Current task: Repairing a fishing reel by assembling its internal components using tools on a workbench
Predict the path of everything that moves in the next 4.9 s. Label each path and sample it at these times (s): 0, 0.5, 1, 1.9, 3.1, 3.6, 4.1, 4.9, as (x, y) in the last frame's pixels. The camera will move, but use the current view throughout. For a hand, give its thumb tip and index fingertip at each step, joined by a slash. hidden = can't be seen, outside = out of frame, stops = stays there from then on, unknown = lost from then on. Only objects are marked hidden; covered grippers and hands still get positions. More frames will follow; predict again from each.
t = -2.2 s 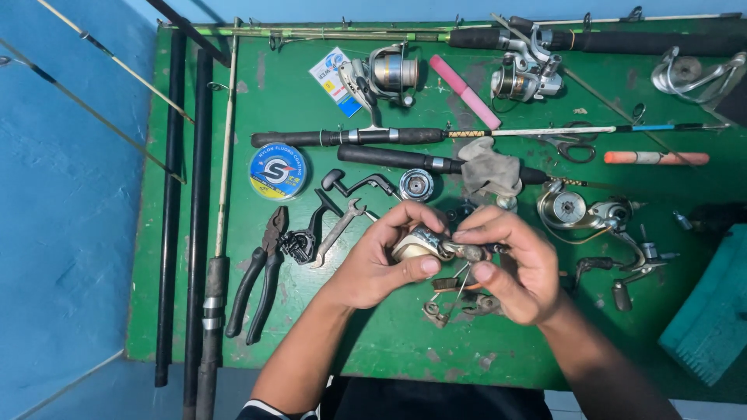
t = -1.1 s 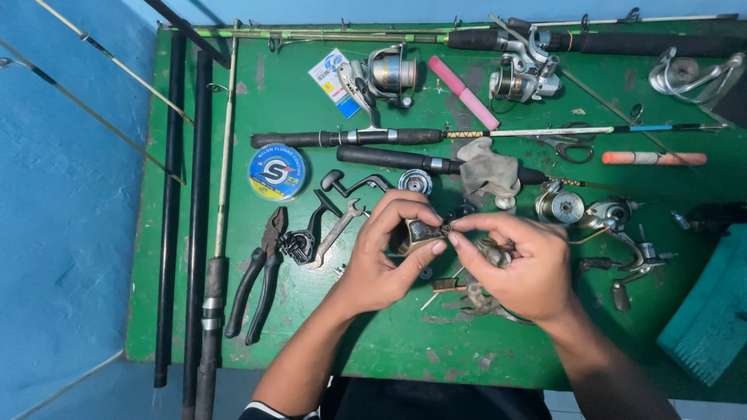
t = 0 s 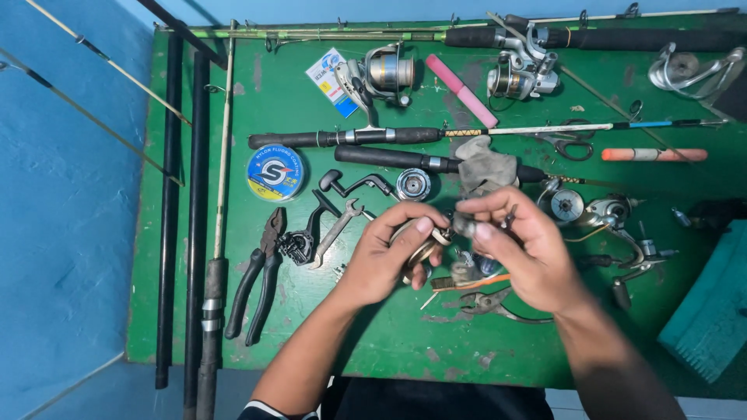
metal bail arm with wire: (466, 226) (464, 204) (459, 208) (454, 212) (445, 220) (445, 220) (440, 221) (442, 228)
small blue-handled screwdriver: (495, 247) (491, 241) (484, 245) (478, 247) hidden hidden hidden hidden
left hand: (427, 224)/(442, 224) (430, 230)/(445, 211) (427, 227)/(445, 209) (440, 231)/(443, 210) (433, 228)/(439, 212) (430, 226)/(437, 207) (430, 232)/(430, 209) (429, 237)/(431, 213)
right hand: (483, 229)/(464, 208) (481, 208)/(467, 210) (473, 211)/(455, 204) (470, 217)/(452, 210) (461, 223)/(447, 220) (466, 225)/(448, 223) (459, 230)/(440, 233) (458, 236)/(439, 231)

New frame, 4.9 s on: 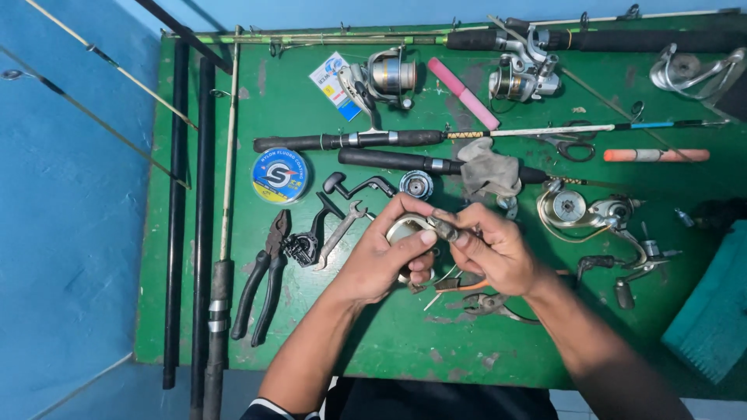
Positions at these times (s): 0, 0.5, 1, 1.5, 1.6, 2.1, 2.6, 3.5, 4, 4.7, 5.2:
metal bail arm with wire: (444, 229) (444, 230) (450, 233) (452, 240) (452, 241) (452, 238) (452, 232) (459, 227) (462, 228) (499, 263) (504, 281)
left hand: (431, 237)/(433, 214) (434, 243)/(429, 220) (445, 252)/(438, 225) (446, 257)/(447, 231) (446, 255)/(447, 231) (446, 251)/(445, 227) (445, 246)/(444, 223) (436, 259)/(446, 227) (436, 256)/(440, 224) (435, 260)/(440, 232) (442, 258)/(445, 229)
right hand: (460, 236)/(441, 231) (459, 235)/(441, 231) (461, 238)/(463, 248) (467, 247)/(469, 254) (465, 243)/(465, 251) (463, 240)/(466, 248) (464, 230)/(453, 233) (479, 205)/(449, 215) (479, 211)/(453, 218) (450, 249)/(440, 241) (455, 246)/(450, 250)

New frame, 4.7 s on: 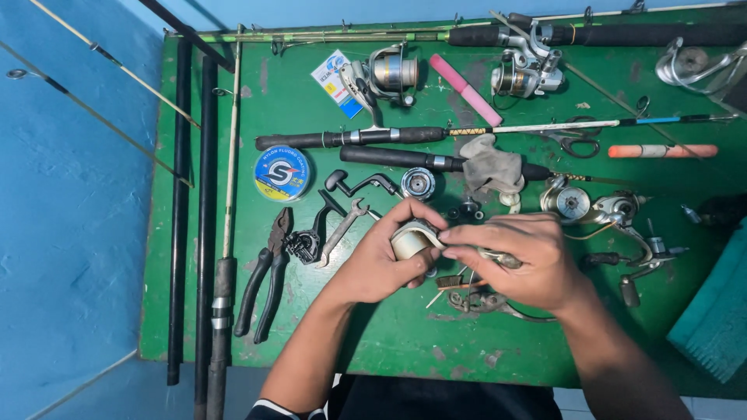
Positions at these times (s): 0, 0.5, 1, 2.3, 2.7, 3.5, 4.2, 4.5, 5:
silver fishing reel rotor: (414, 241) (418, 241) (424, 248) (427, 245) (427, 245) (432, 242) (430, 241) (424, 238) (425, 238)
metal bail arm with wire: (500, 258) (505, 276) (487, 235) (476, 226) (476, 229) (471, 230) (466, 226) (461, 228) (456, 225)
left hand: (436, 256)/(441, 228) (444, 254)/(447, 225) (422, 260)/(450, 226) (417, 238)/(446, 213) (415, 234)/(447, 214) (421, 233)/(448, 214) (442, 236)/(451, 209) (436, 233)/(449, 213) (445, 253)/(439, 210)
right hand: (451, 244)/(441, 236) (456, 241)/(451, 245) (501, 242)/(469, 220) (492, 224)/(455, 208) (487, 228)/(453, 213) (480, 230)/(452, 214) (482, 227)/(462, 197) (450, 230)/(448, 212) (448, 223)/(446, 215)

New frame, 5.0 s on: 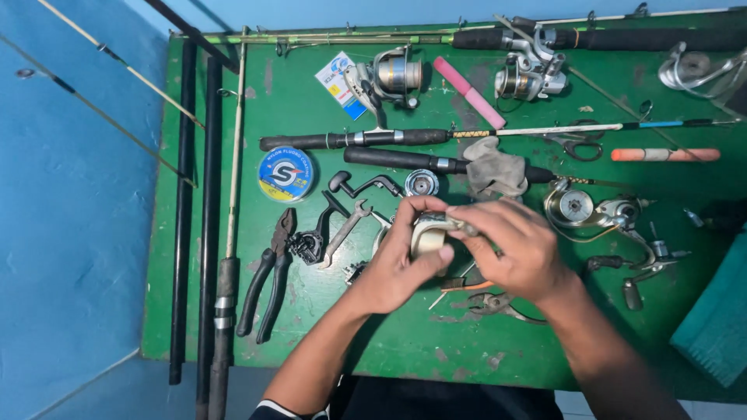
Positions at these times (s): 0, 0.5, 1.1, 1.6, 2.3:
silver fishing reel rotor: (430, 239) (436, 249) (420, 225) (409, 209) (402, 211)
metal bail arm with wire: (461, 226) (471, 214) (451, 202) (461, 203) (478, 205)
left hand: (450, 254)/(443, 211) (464, 264)/(439, 215) (437, 236)/(413, 197) (405, 215)/(424, 177) (381, 187)/(423, 183)
right hand: (454, 224)/(452, 216) (494, 209)/(463, 202) (442, 215)/(432, 219) (460, 207)/(448, 202) (480, 216)/(474, 170)

